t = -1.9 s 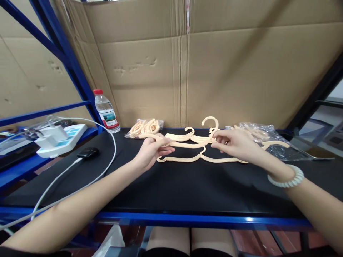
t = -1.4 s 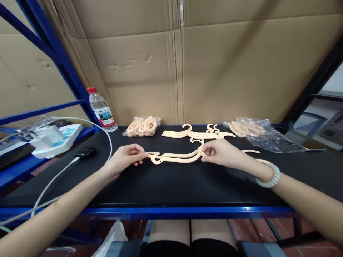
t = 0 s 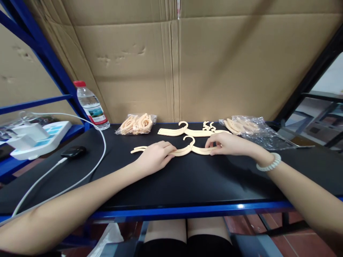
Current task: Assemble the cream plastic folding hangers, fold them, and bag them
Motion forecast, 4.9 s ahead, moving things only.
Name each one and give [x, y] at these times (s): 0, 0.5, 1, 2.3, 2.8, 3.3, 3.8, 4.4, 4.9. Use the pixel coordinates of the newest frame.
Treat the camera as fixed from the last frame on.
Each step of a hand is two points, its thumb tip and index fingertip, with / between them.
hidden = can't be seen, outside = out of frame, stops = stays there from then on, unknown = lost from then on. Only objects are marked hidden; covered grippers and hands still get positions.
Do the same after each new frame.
left hand: [173, 154]/[176, 154] [165, 156]/[171, 149] [153, 155]/[158, 150] [152, 152]/[155, 149] [149, 154]/[151, 149] [150, 153]/[151, 149] stops
right hand: [209, 153]/[208, 153] [231, 144]/[224, 137] [237, 152]/[227, 144] [232, 156]/[221, 144] [231, 153]/[228, 147] [231, 150]/[230, 147] [230, 147]/[229, 146] [236, 147]/[227, 144] [232, 147]/[227, 144]

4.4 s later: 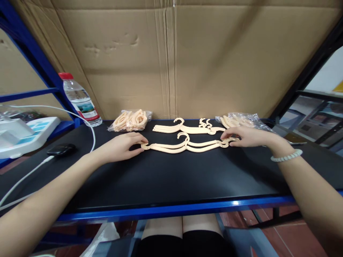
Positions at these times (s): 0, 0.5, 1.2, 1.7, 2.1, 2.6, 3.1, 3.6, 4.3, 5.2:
small cream hanger end piece: [208, 124] [208, 124] [208, 124] [208, 124] [208, 124] [208, 123] [208, 122] [197, 113] [156, 122] [140, 122]
left hand: [144, 149]/[147, 145] [144, 148]/[147, 145] [143, 142]/[145, 138] [144, 142]/[146, 139] [145, 143]/[149, 142] [146, 144]/[150, 144] [146, 144]/[150, 146] [159, 142]/[164, 139] [156, 121]/[155, 124] [155, 126]/[149, 125]
right hand: [231, 145]/[222, 141] [227, 144]/[222, 142] [230, 125]/[227, 127] [220, 123]/[217, 125] [209, 127]/[207, 128] [208, 122]/[211, 123] [207, 123]/[210, 123] [198, 116]/[196, 116] [166, 122]/[168, 126] [186, 128]/[188, 130]

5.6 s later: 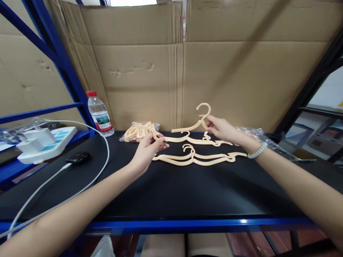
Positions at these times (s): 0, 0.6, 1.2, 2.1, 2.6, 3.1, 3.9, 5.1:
cream folding hanger body: [202, 123] [212, 136] [212, 139] [209, 144] [209, 145] [211, 144] stops
small cream hanger end piece: [155, 134] [162, 138] [164, 139] [161, 140] [159, 141] [161, 139] [162, 140] [155, 141]
left hand: [166, 137]/[163, 138] [176, 147]/[170, 145] [175, 150]/[171, 150] [174, 151]/[166, 149] [173, 149]/[166, 148] [172, 149]/[167, 148] [173, 150]/[166, 150] [171, 149]/[164, 151]
right hand: [208, 129]/[199, 123] [212, 137]/[212, 144] [214, 139]/[217, 149] [210, 144]/[214, 154] [208, 146]/[212, 157] [212, 145]/[208, 151] [211, 146]/[209, 154] [212, 144]/[209, 151]

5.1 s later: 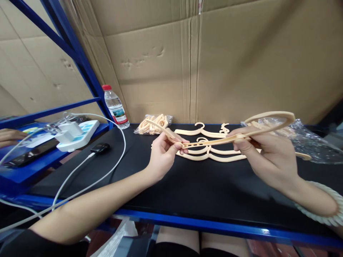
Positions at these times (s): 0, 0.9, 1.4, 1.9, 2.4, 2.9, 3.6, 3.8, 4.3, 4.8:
cream folding hanger body: [237, 137] [236, 133] [238, 131] [222, 125] [220, 132] [210, 142] [206, 149] [206, 149] [207, 146] [210, 143]
small cream hanger end piece: [168, 133] [170, 140] [171, 143] [166, 127] [163, 125] [162, 138] [160, 148] [161, 148] hidden hidden
left hand: [185, 143]/[177, 144] [192, 145]/[184, 148] [193, 147]/[187, 149] [185, 135]/[178, 136] [169, 129]/[164, 125] [155, 134]/[149, 132] [150, 145]/[148, 145] [164, 147]/[165, 143] [176, 161]/[186, 149] [178, 155]/[186, 148]
right hand: [236, 139]/[232, 146] [237, 131]/[241, 146] [235, 129]/[240, 145] [231, 135]/[231, 133] [234, 141]/[236, 144] [225, 152]/[225, 154] [221, 161]/[224, 162] [226, 158]/[225, 154] [259, 170]/[236, 144] [257, 157]/[243, 149]

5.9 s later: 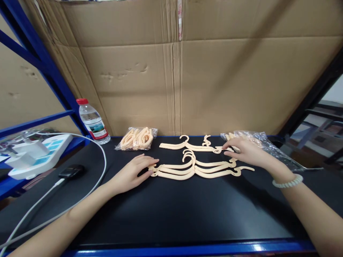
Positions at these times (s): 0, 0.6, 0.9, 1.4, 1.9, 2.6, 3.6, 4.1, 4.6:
small cream hanger end piece: [206, 140] [206, 140] [206, 140] [206, 140] [206, 140] [206, 140] [201, 132] [172, 147] [152, 141]
left hand: [152, 170]/[159, 161] [145, 158]/[147, 155] [143, 157]/[146, 156] [142, 158]/[145, 156] [145, 161]/[148, 159] [145, 161]/[148, 160] [160, 158]/[164, 151] [171, 145]/[171, 144] [162, 144]/[155, 144]
right hand: [225, 151]/[223, 151] [248, 130]/[243, 130] [252, 129]/[247, 130] [251, 131]/[248, 131] [237, 135]/[234, 135] [204, 142]/[212, 142] [197, 132]/[204, 135] [173, 146]/[178, 151] [196, 151]/[197, 151]

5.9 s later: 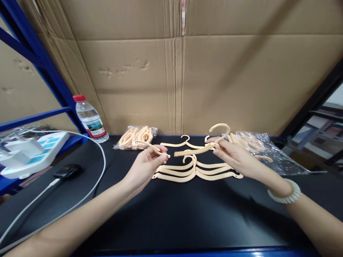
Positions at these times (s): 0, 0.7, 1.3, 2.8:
cream folding hanger body: [213, 146] [215, 153] [217, 156] [214, 162]
left hand: [171, 157]/[167, 152] [175, 160]/[170, 158] [174, 158]/[170, 160] [172, 160]/[166, 163]
right hand: [214, 149]/[214, 152] [216, 154]/[210, 159] [217, 156]/[216, 165] [213, 163]/[208, 172]

